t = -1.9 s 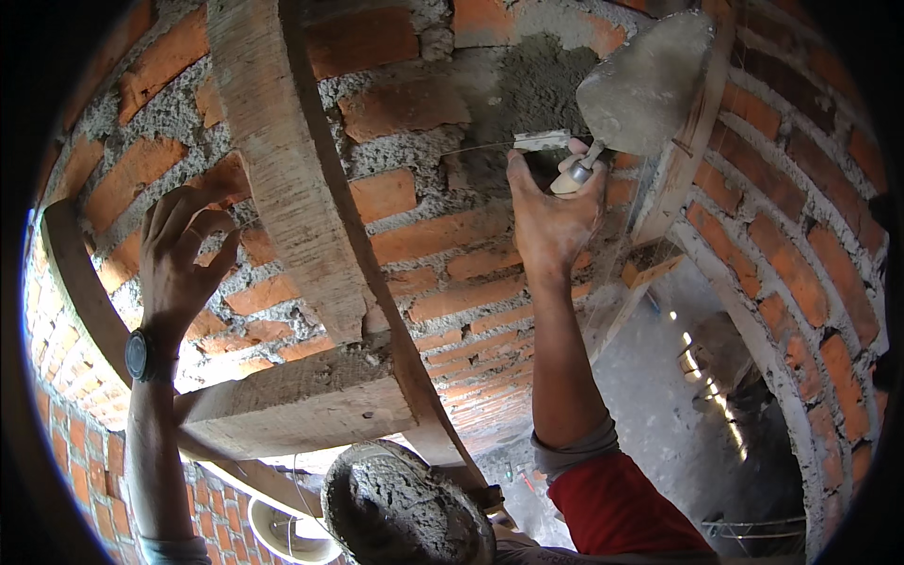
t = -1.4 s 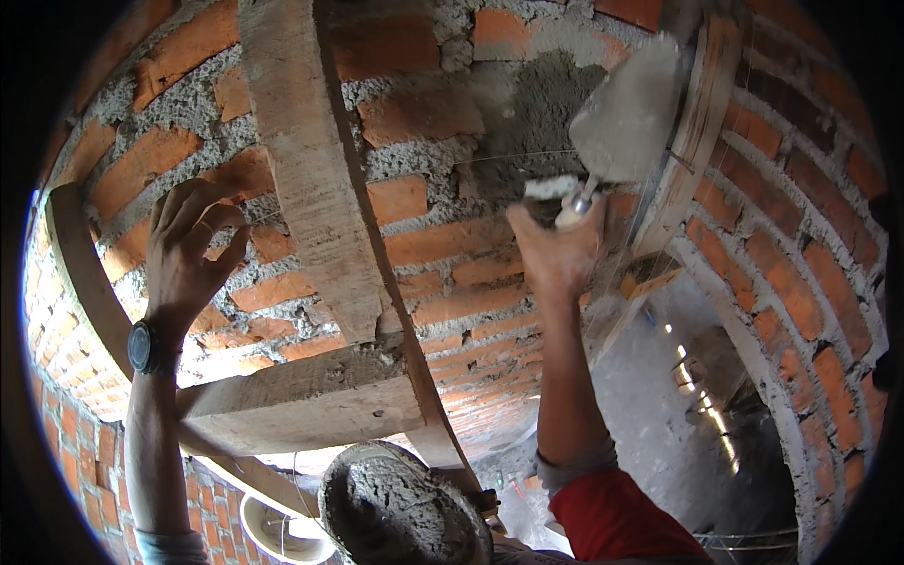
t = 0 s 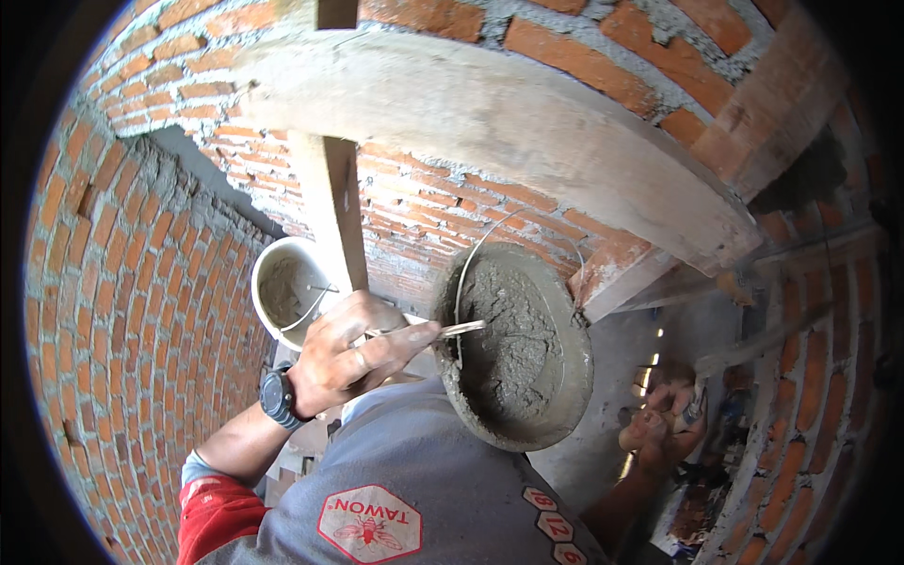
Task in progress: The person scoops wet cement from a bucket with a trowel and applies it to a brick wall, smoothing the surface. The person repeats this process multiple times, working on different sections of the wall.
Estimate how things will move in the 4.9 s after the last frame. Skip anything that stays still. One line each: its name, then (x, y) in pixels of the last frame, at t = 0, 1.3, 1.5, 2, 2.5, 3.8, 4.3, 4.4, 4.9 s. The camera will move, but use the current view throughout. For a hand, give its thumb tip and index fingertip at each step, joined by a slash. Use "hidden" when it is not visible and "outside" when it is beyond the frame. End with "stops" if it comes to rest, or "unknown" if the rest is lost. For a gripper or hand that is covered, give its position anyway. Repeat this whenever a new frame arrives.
steel trowel with wooden handle: (713, 370) (285, 276) (293, 280) (310, 311) (294, 299) (649, 390) (727, 345) (775, 381) (716, 256)
small flat tile piece: (455, 329) (239, 299) (247, 299) (247, 299) (246, 296) outside outside stops
left hand: (398, 357)/(432, 331) (249, 299)/(256, 299) (256, 301)/(260, 299) (254, 302)/(257, 299) (254, 301)/(256, 299) outside outside outside outside
right hand: (650, 416)/(676, 405) (292, 308)/(297, 308) (297, 319)/(301, 311) (287, 315)/(298, 321) (279, 302)/(289, 314) (616, 451)/(598, 448) (698, 369)/(685, 357) (744, 380)/(736, 368) (652, 297)/(670, 294)

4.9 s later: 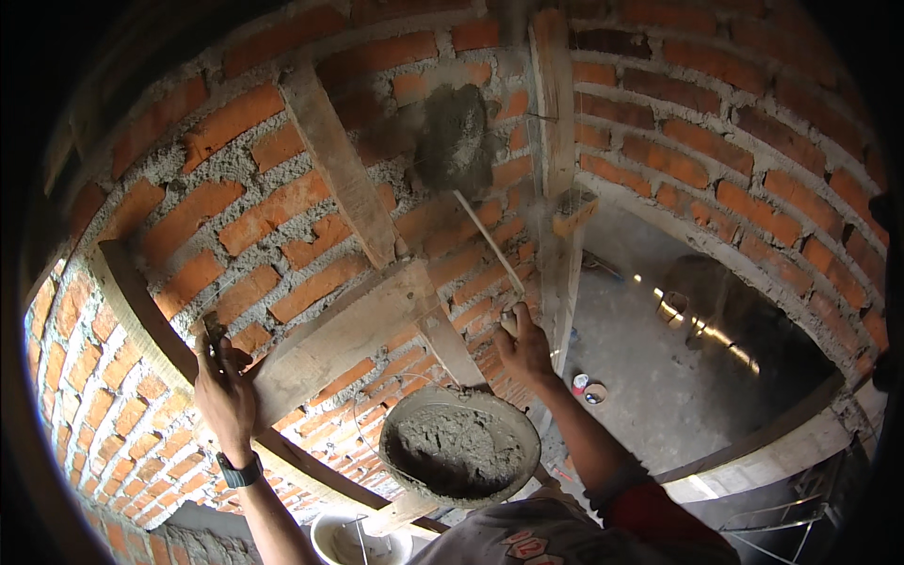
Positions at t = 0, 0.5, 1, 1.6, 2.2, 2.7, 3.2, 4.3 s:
steel trowel with wooden handle: (494, 251) (516, 205) (370, 519) (380, 557) (392, 563) (387, 550) (386, 547) (404, 553)
small flat tile piece: (209, 326) (171, 417) outside outside outside stops
left hand: (221, 346)/(210, 328) (180, 421)/(184, 402) (317, 562)/outside outside outside/(343, 563) outside/(335, 560) stops
right hand: (498, 323)/(507, 304) (488, 292)/(490, 285) (444, 524)/(428, 507) outside/(422, 564) outside (410, 560)/(422, 552) (412, 552)/(414, 543) (428, 557)/(434, 547)

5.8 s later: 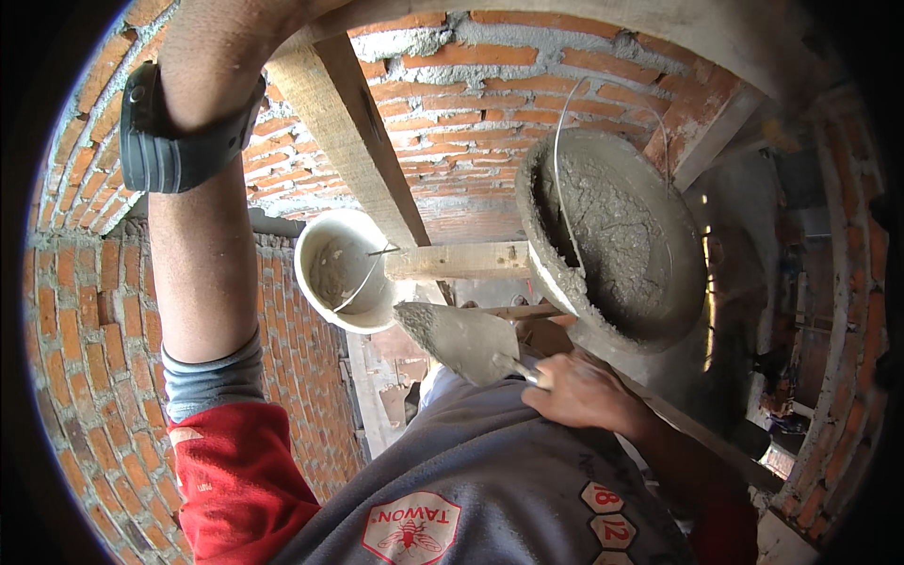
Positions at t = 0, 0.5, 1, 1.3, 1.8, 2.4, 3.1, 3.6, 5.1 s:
steel trowel with wooden handle: (469, 343) (803, 262) (875, 304) (760, 137) (853, 158) (719, 244) (663, 278) (670, 234) (633, 268)
small flat tile piece: hidden outside outside outside (527, 11) (644, 222) (620, 203) (492, 136) (163, 139)
right hand: (529, 392)/(544, 382) (779, 407)/(756, 377) (848, 204)/(849, 212) (712, 179)/(717, 171) (797, 174)/(796, 169) (722, 324)/(726, 308) (713, 348)/(717, 333) (727, 326)/(732, 303) (691, 312)/(700, 306)

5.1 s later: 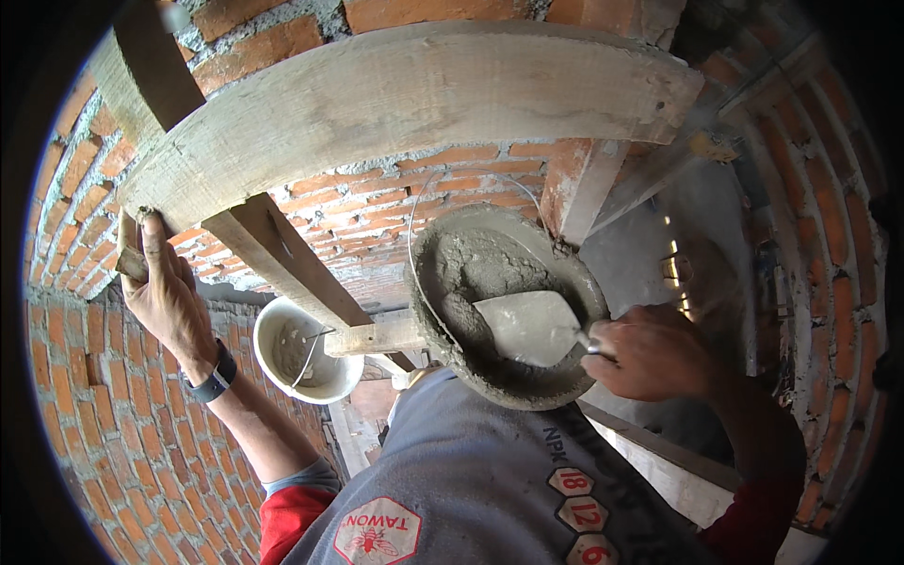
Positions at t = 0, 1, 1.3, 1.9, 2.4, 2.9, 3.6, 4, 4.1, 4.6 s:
steel trowel with wooden handle: (534, 328) (546, 341) (574, 323) (535, 357) (549, 334) (799, 186) (699, 51) (706, 80) (710, 66) (695, 46)
small flat tile piece: (134, 260) (120, 226) (122, 233) (122, 241) (81, 289) hidden hidden hidden hidden hidden
left hand: (148, 224)/(138, 209) (142, 204)/(129, 185) (139, 205)/(127, 189) (137, 213)/(126, 201) (101, 215)/(84, 196) outside outside outside stops
right hand: (596, 361)/(613, 352) (609, 363)/(630, 358) (637, 364)/(653, 343) (603, 401)/(616, 392) (593, 396)/(606, 401) (762, 259)/(745, 237) (654, 115)/(664, 115) (634, 97)/(628, 106) (646, 77)/(637, 89) (637, 70)/(620, 82)

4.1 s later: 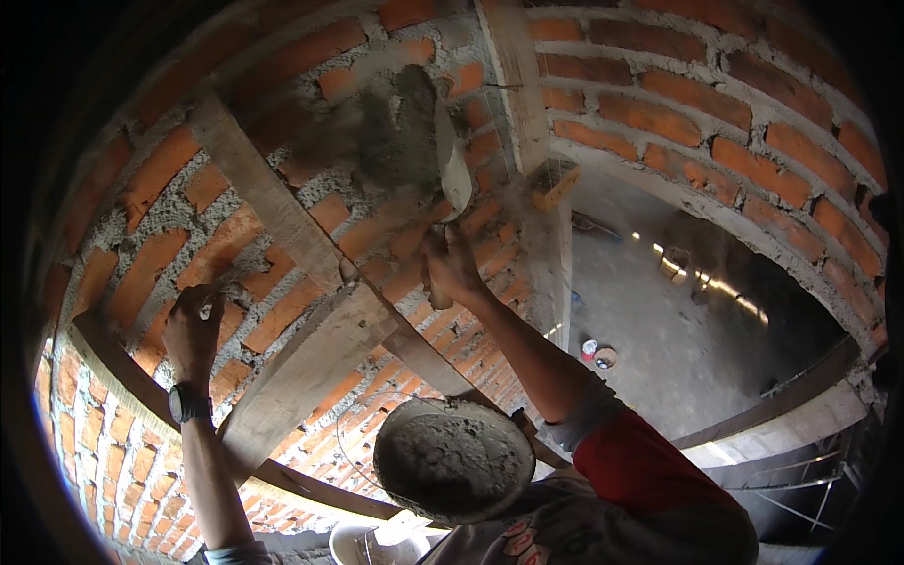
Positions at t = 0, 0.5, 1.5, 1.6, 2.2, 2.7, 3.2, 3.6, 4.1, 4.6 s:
steel trowel with wooden handle: (452, 172) (423, 179) (460, 243) (478, 243) (423, 186) (561, 155) (513, 239) (480, 458) (450, 455) (478, 433)
small flat tile piece: hidden hidden hidden hidden hidden hidden hidden hidden (282, 269) (414, 237)
left hand: (214, 299)/(210, 290) (217, 299)/(213, 293) (221, 304)/(217, 298) (220, 303)/(216, 296) (219, 303)/(214, 295) (219, 304)/(218, 295) (215, 300)/(210, 286) (203, 283)/(197, 274) (295, 289)/(288, 254) (393, 247)/(398, 226)
right hand: (423, 236)/(427, 249) (406, 246)/(407, 263) (465, 293)/(471, 288) (469, 314)/(472, 310) (416, 261)/(421, 270) (477, 244)/(473, 237) (504, 322)/(500, 317) (546, 441)/(543, 433) (463, 443)/(449, 426) (423, 238)/(407, 240)

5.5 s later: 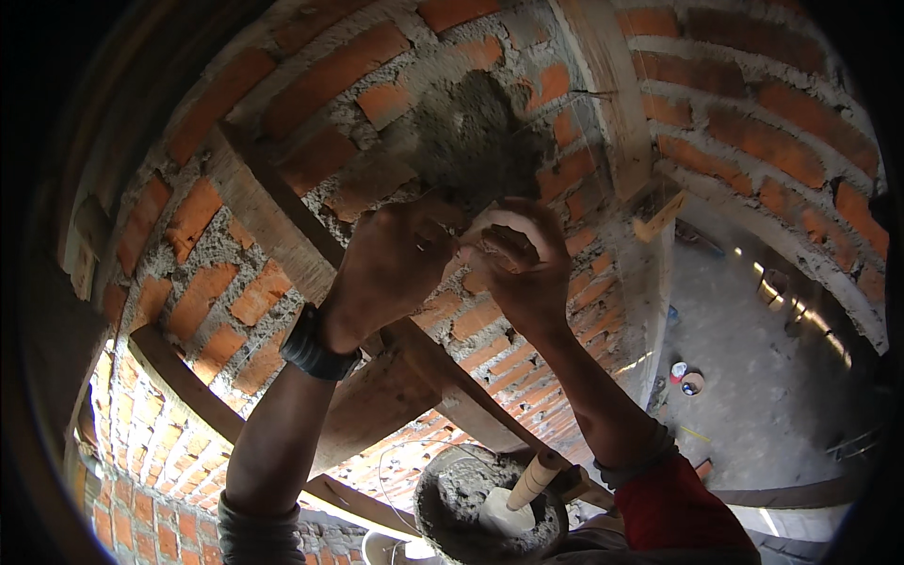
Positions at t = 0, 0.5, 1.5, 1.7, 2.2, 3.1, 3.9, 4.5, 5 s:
small flat tile piece: (477, 226) (471, 205) (474, 164) (473, 157) (474, 155) (466, 165) (477, 154) stops
left hand: (451, 242)/(451, 219) (445, 214)/(447, 207) (397, 209)/(392, 192) (397, 208)/(393, 187) (401, 204)/(397, 193) (400, 201)/(387, 195) (390, 196)/(391, 187) (282, 363)/(285, 349) (266, 436)/(252, 409)
right hand: (470, 250)/(489, 214) (453, 237)/(478, 195) (459, 189)/(481, 171) (459, 182)/(479, 167) (462, 184)/(486, 154) (448, 189)/(439, 180) (534, 154)/(536, 145) (480, 182)/(501, 143) (464, 192)/(488, 154)

